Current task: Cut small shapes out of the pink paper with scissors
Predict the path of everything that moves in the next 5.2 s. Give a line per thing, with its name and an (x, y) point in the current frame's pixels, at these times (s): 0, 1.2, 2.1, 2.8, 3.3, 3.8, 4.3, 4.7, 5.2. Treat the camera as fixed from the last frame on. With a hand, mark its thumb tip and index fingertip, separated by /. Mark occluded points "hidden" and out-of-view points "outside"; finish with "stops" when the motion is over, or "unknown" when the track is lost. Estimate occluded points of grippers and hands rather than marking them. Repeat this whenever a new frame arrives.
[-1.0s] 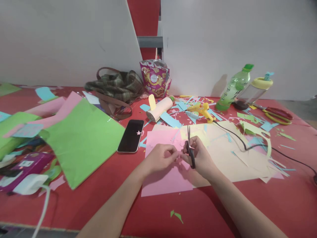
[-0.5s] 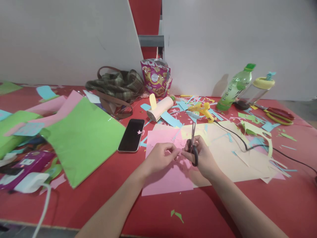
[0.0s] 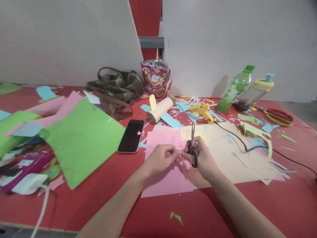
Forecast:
black-handled scissors: (192, 146) (192, 151) (192, 152) stops
small pink paper piece: (180, 153) (185, 130) (186, 137) (186, 138) stops
left hand: (180, 152)/(178, 161) (184, 129)/(180, 138) (185, 137)/(181, 146) (186, 137)/(182, 146) (187, 137)/(183, 147) (185, 139)/(180, 146) stops
right hand: (183, 153)/(193, 148) (196, 159)/(193, 156) (197, 160)/(193, 159) (197, 159)/(193, 158) (198, 160)/(193, 158) (198, 162)/(193, 159) (198, 161)/(193, 159) (200, 162)/(194, 160) (201, 164)/(193, 161)

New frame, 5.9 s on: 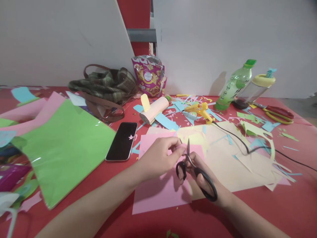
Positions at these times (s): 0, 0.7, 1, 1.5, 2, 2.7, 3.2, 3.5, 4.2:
black-handled scissors: (190, 163) (189, 162) (202, 154) (203, 152) (206, 150) (203, 152) (188, 163) (187, 164) (187, 166)
small pink paper piece: (184, 147) (182, 143) (185, 148) (190, 157) (189, 157) (187, 157) (177, 140) (179, 148) (179, 153)
left hand: (185, 146)/(178, 158) (183, 142)/(177, 154) (185, 148)/(178, 158) (189, 156)/(179, 167) (185, 163)/(180, 169) (187, 158)/(183, 169) (178, 142)/(170, 152) (180, 150)/(172, 160) (181, 155)/(176, 163)
right hand: (202, 177)/(192, 172) (196, 176)/(190, 169) (192, 161)/(201, 156) (190, 160)/(201, 156) (193, 158)/(205, 154) (191, 160)/(202, 156) (190, 174)/(193, 168) (190, 179)/(192, 170) (191, 182)/(192, 173)

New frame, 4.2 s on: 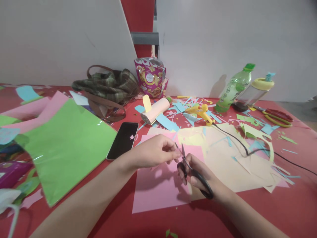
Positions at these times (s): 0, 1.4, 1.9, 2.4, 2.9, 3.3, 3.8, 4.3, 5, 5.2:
black-handled scissors: (187, 165) (190, 163) (190, 162) (190, 161) (189, 160) (202, 151) (198, 157) (195, 157) (201, 153) (201, 153)
small pink paper piece: (180, 153) (184, 151) (185, 150) (186, 150) (186, 150) (188, 161) (186, 167) (185, 166) (190, 160) (189, 160)
left hand: (181, 155)/(177, 162) (189, 152)/(186, 163) (190, 151)/(188, 163) (190, 151)/(190, 163) (190, 150)/(186, 160) (190, 163)/(184, 173) (186, 172)/(180, 180) (185, 167)/(181, 177) (189, 158)/(185, 167) (188, 159)/(183, 169)
right hand: (192, 181)/(192, 173) (197, 175)/(190, 170) (194, 172)/(191, 170) (194, 170)/(191, 168) (189, 170)/(191, 167) (193, 161)/(200, 157) (187, 167)/(197, 160) (186, 167)/(195, 160) (190, 160)/(200, 155) (190, 161)/(200, 156)

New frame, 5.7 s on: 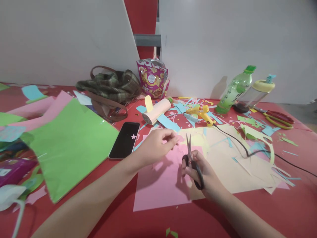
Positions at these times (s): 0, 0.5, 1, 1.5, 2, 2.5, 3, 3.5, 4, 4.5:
black-handled scissors: (190, 159) (188, 162) (188, 163) (188, 163) (187, 163) (186, 163) (185, 163) (185, 163) (186, 162) (189, 162)
small pink paper piece: (180, 139) (181, 145) (181, 147) (182, 147) (181, 146) (180, 146) (178, 147) (178, 147) (180, 147) (183, 147)
left hand: (180, 139)/(176, 149) (181, 145)/(176, 155) (181, 146)/(176, 155) (182, 146)/(175, 156) (181, 146)/(175, 156) (180, 146)/(175, 155) (177, 146)/(173, 156) (177, 147)/(172, 156) (179, 148)/(174, 157) (184, 147)/(180, 157)
right hand: (185, 168)/(193, 164) (190, 175)/(190, 170) (191, 174)/(191, 169) (194, 175)/(190, 169) (194, 175)/(191, 172) (193, 177)/(192, 173) (190, 175)/(191, 174) (190, 175)/(191, 174) (191, 173)/(190, 172) (195, 170)/(191, 169)

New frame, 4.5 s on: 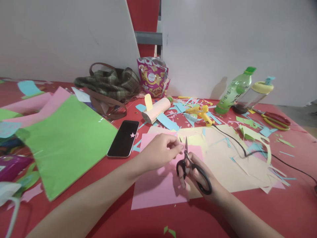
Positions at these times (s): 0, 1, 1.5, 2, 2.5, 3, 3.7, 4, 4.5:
black-handled scissors: (188, 161) (191, 161) (191, 161) (189, 160) (203, 150) (201, 152) (199, 153) (201, 151) (201, 151)
small pink paper piece: (183, 146) (186, 147) (186, 147) (187, 148) (189, 155) (188, 159) (189, 158) stops
left hand: (183, 146)/(179, 156) (187, 147)/(183, 159) (187, 147)/(184, 159) (188, 148)/(183, 160) (188, 155)/(182, 166) (187, 160)/(182, 169) (185, 156)/(181, 164) (190, 156)/(180, 167) (191, 158)/(182, 168)
right hand: (194, 169)/(190, 168) (195, 168)/(191, 171) (191, 170)/(190, 169) (190, 168)/(191, 168) (192, 157)/(202, 156) (190, 160)/(200, 156) (188, 162)/(198, 158) (190, 159)/(201, 155) (190, 158)/(199, 155)

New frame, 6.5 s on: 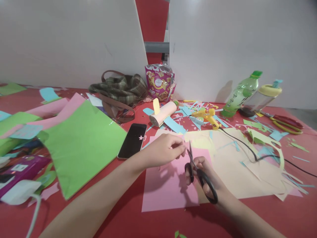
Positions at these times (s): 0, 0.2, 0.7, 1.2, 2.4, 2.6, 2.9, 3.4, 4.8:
small pink paper piece: (187, 145) (187, 145) (187, 146) (188, 146) (184, 147) (184, 148) (184, 148) (188, 149) (193, 149)
left hand: (186, 147)/(181, 158) (186, 147)/(182, 158) (187, 148)/(182, 159) (187, 147)/(182, 159) (187, 150)/(179, 162) (189, 151)/(180, 163) (188, 152)/(179, 163) (191, 152)/(183, 165) (195, 148)/(195, 164)
right hand: (200, 182)/(194, 171) (199, 181)/(194, 171) (200, 181)/(195, 171) (200, 183)/(196, 171) (202, 187)/(195, 174) (204, 189)/(195, 176) (204, 188)/(196, 175) (208, 187)/(197, 175) (209, 181)/(197, 170)

